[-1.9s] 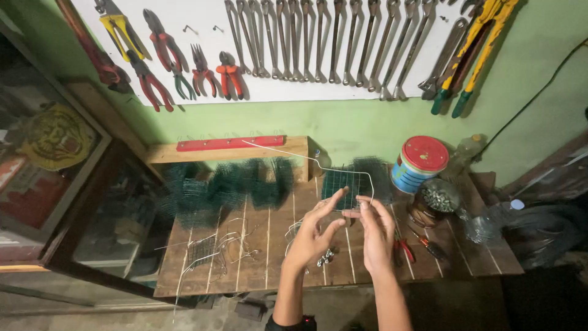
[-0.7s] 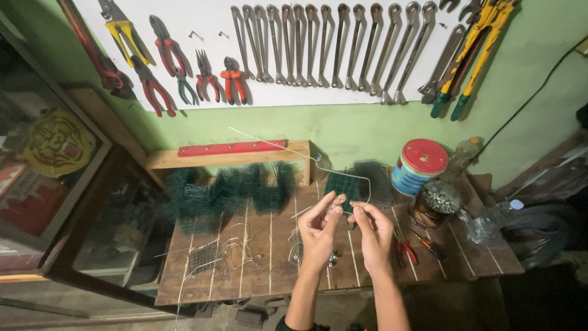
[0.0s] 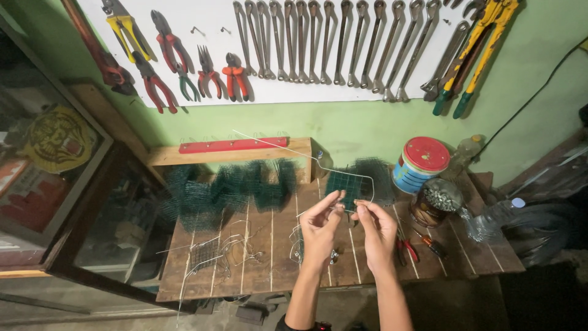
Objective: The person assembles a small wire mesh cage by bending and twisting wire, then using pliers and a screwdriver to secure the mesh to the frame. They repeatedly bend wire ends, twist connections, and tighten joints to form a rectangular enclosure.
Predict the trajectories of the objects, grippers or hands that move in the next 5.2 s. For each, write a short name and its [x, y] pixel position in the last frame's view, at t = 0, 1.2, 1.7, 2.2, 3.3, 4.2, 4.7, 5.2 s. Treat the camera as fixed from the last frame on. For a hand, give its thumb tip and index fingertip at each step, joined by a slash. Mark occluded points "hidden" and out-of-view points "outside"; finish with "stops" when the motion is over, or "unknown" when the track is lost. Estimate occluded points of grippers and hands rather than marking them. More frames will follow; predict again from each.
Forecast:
left hand: [341, 208]/[339, 191] [341, 209]/[337, 192] [348, 211]/[344, 194] [352, 213]/[350, 197] [351, 216]/[353, 199] [347, 217]/[348, 196] [341, 211]/[341, 195] [342, 212]/[340, 195]
right hand: [360, 209]/[357, 202] [350, 220]/[355, 208] [354, 216]/[355, 211] [359, 215]/[359, 211] [362, 217]/[359, 212] [364, 218]/[360, 213] [362, 216]/[357, 213] [360, 217]/[353, 216]

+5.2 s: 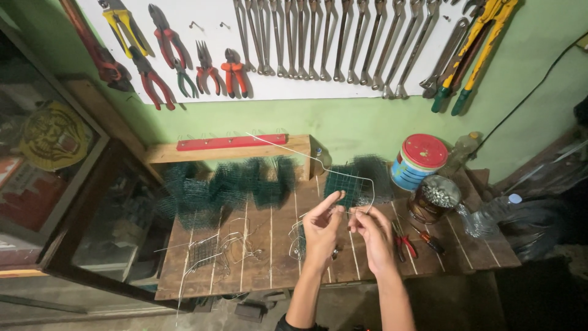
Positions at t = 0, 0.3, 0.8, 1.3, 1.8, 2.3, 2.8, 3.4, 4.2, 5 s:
bent wire frame with mesh panel: [347, 191] [348, 191] [347, 192] [349, 198] [352, 208] [349, 196] [343, 200] [347, 200] [348, 199] [351, 198]
left hand: [342, 209]/[339, 192] [339, 208]/[340, 192] [344, 211]/[339, 193] [333, 206]/[319, 190] [327, 204]/[315, 185] [356, 233]/[344, 191] [349, 228]/[344, 210] [348, 226]/[344, 215] [344, 224]/[343, 199] [345, 223]/[337, 221]
right hand: [360, 213]/[352, 213] [360, 214]/[353, 212] [358, 217]/[352, 216] [350, 229]/[349, 210] [367, 216]/[355, 215] [380, 208]/[369, 208] [374, 211]/[362, 209] [374, 213]/[364, 214] [378, 210]/[367, 211] [380, 211]/[369, 211]

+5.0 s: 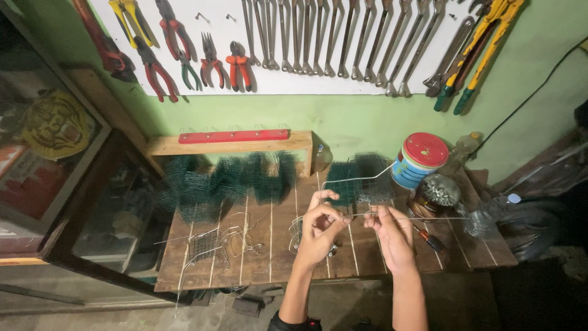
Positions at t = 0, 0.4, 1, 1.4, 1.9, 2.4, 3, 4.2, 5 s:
bent wire frame with mesh panel: [355, 197] [355, 198] [355, 193] [353, 194] [350, 194] [350, 194] [349, 190] [373, 191] [389, 186]
left hand: [348, 222]/[341, 220] [345, 222]/[336, 225] [353, 221]/[350, 206] [352, 218]/[350, 202] [346, 216]/[345, 210] [346, 214]/[345, 210] [344, 210]/[345, 197] [383, 208]/[376, 198] [402, 207]/[394, 190]
right hand: [383, 210]/[372, 211] [383, 211]/[373, 212] [387, 208]/[377, 207] [384, 208]/[373, 208] [382, 209]/[371, 208] [382, 208]/[369, 208] [375, 214]/[365, 214] [402, 210]/[393, 213] [420, 208]/[411, 210]

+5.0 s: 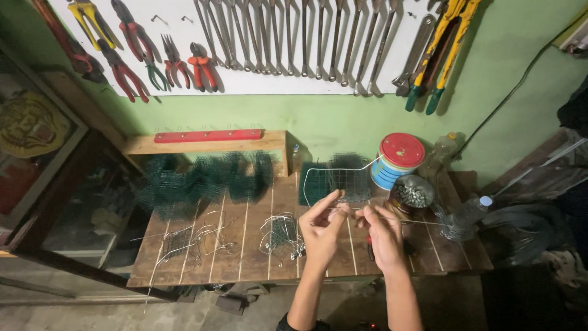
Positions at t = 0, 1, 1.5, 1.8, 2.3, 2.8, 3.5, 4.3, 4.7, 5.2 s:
bent wire frame with mesh panel: [337, 188] [345, 192] [350, 190] [352, 193] [351, 193] [347, 190] [356, 187] [352, 206] [354, 215] [351, 219]
left hand: [345, 209]/[339, 191] [351, 213]/[345, 195] [357, 213]/[353, 195] [359, 215]/[356, 198] [358, 215]/[355, 199] [353, 212]/[345, 191] [336, 204]/[332, 190] [347, 222]/[329, 192] [345, 219]/[336, 194] [346, 219]/[345, 207]
right hand: [368, 210]/[360, 212] [363, 220]/[364, 213] [368, 216]/[380, 212] [370, 216]/[386, 207] [369, 215]/[379, 211] [368, 214]/[375, 198] [375, 210]/[387, 217] [382, 206]/[385, 190] [360, 223]/[364, 195] [357, 222]/[358, 204]

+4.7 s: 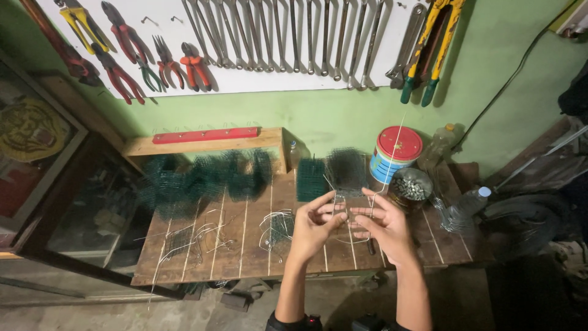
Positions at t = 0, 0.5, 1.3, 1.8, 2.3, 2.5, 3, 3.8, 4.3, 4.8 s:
bent wire frame with mesh panel: [353, 211] [350, 215] [348, 227] [348, 215] [340, 224] [337, 220] [340, 224] [332, 207] [321, 180] [298, 177]
left hand: [343, 215]/[334, 191] [344, 216]/[343, 203] [338, 221]/[344, 213] [340, 213]/[340, 204] [330, 219]/[336, 210] [329, 216]/[331, 207] [331, 219]/[335, 211] [319, 201]/[321, 191] [315, 188]/[305, 170] [289, 184]/[288, 168]
right hand: [359, 219]/[363, 190] [356, 218]/[357, 200] [362, 222]/[358, 213] [356, 213]/[354, 203] [353, 220]/[348, 212] [348, 216]/[347, 208] [352, 221]/[348, 215] [343, 214]/[342, 201] [328, 189]/[334, 173] [308, 184]/[310, 168]

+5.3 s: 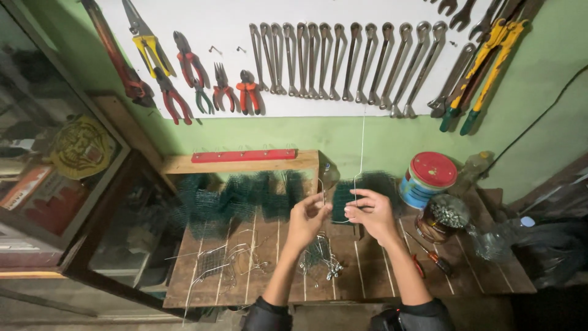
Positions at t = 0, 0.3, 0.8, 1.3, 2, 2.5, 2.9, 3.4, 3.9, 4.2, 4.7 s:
bent wire frame with mesh panel: [339, 200] [340, 203] [342, 208] [349, 209] [351, 213] [349, 218] [347, 212] [345, 212] [346, 213] stops
left hand: [330, 207]/[324, 195] [326, 210]/[325, 200] [326, 216]/[323, 202] [337, 233]/[330, 200] [333, 234]/[333, 210] [336, 231]/[334, 212] stops
right hand: [349, 208]/[352, 191] [354, 213]/[352, 198] [354, 222]/[353, 204] [362, 225]/[361, 209] [365, 230]/[365, 216] [363, 235]/[364, 219] [347, 251]/[363, 208] [349, 241]/[359, 214] [349, 242]/[359, 216] [351, 243]/[359, 219] [351, 246]/[359, 222]

